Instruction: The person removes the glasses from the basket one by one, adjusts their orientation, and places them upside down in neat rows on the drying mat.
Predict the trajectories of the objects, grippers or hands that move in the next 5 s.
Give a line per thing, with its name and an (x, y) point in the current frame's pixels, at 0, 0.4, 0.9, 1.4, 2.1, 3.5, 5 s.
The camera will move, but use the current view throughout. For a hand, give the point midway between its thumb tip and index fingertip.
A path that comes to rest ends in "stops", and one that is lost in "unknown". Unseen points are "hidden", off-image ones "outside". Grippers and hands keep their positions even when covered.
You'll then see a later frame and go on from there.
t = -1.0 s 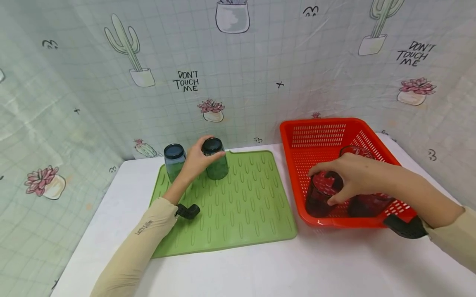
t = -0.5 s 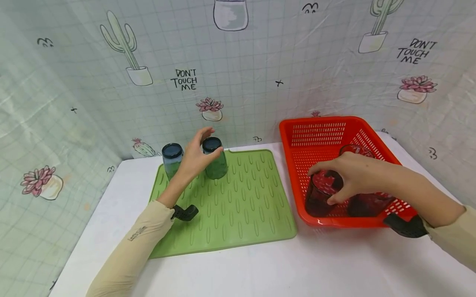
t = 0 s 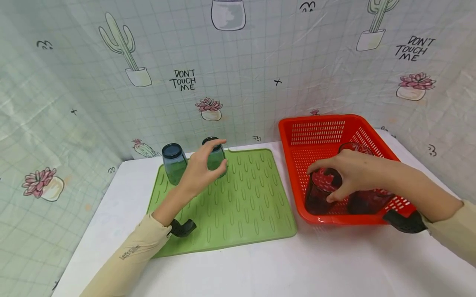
dark blue translucent glass: (322, 191) (322, 190) (322, 189) (326, 171) (320, 163) (295, 164) (286, 157)
left hand: (225, 151) (239, 166) (249, 177) (258, 182) (266, 180) (280, 183) (266, 168)
right hand: (318, 190) (317, 189) (317, 186) (323, 169) (323, 158) (296, 158) (297, 154)

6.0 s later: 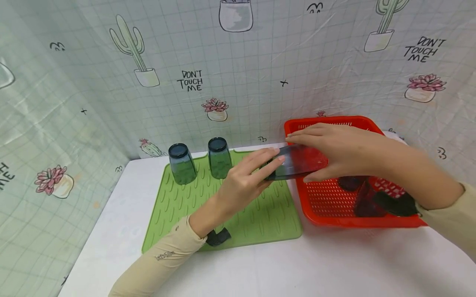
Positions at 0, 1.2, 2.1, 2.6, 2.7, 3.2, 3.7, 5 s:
dark blue translucent glass: (295, 163) (289, 167) (303, 148) (305, 154) (304, 154) (302, 156) (299, 159) (294, 164)
left hand: (278, 169) (280, 172) (264, 149) (284, 134) (289, 132) (301, 132) (303, 139) (292, 147)

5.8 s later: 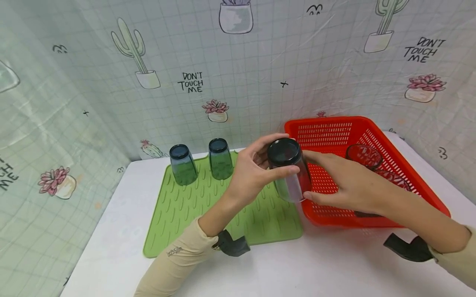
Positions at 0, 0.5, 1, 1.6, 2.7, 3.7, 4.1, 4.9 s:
dark blue translucent glass: (289, 169) (285, 171) (279, 172) (279, 172) (272, 170) (263, 151) (259, 144) (260, 145)
left hand: (289, 154) (286, 155) (280, 156) (280, 157) (272, 155) (264, 137) (262, 130) (264, 131)
right hand: (299, 174) (323, 166) (353, 158) (365, 154) (362, 158) stops

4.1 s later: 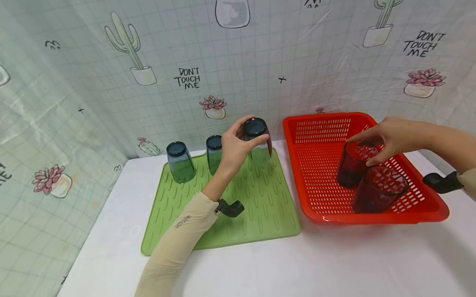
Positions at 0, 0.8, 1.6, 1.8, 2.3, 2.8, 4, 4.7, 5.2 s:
left hand: (260, 126) (262, 127) (266, 132) (266, 132) (264, 134) (264, 135) (260, 126) (263, 145) (262, 154)

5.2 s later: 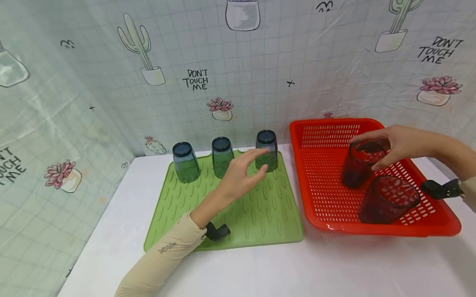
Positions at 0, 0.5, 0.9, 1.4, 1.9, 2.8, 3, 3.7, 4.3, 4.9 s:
dark blue translucent glass: (363, 164) (362, 154) (355, 146) (348, 150) (336, 155) (318, 160) (313, 161) (302, 164) (310, 172) (304, 176)
left hand: (267, 158) (274, 162) (272, 163) (278, 166) (289, 171) (301, 171) (300, 171) (291, 172) (296, 177) (300, 182)
right hand: (359, 157) (359, 143) (354, 136) (346, 140) (338, 144) (325, 149) (329, 151) (323, 160) (311, 171) (305, 179)

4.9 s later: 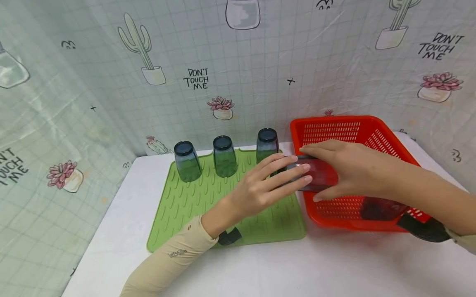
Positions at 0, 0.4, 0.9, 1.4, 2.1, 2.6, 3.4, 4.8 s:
dark blue translucent glass: (306, 173) (303, 175) (304, 174) (309, 165) (304, 168) (297, 171) (292, 172) (239, 173)
left hand: (302, 180) (301, 180) (301, 177) (279, 157) (285, 146) (290, 145) (293, 157) (239, 159)
right hand: (306, 176) (306, 177) (309, 177) (313, 172) (301, 176) (296, 179) (291, 177) (380, 187)

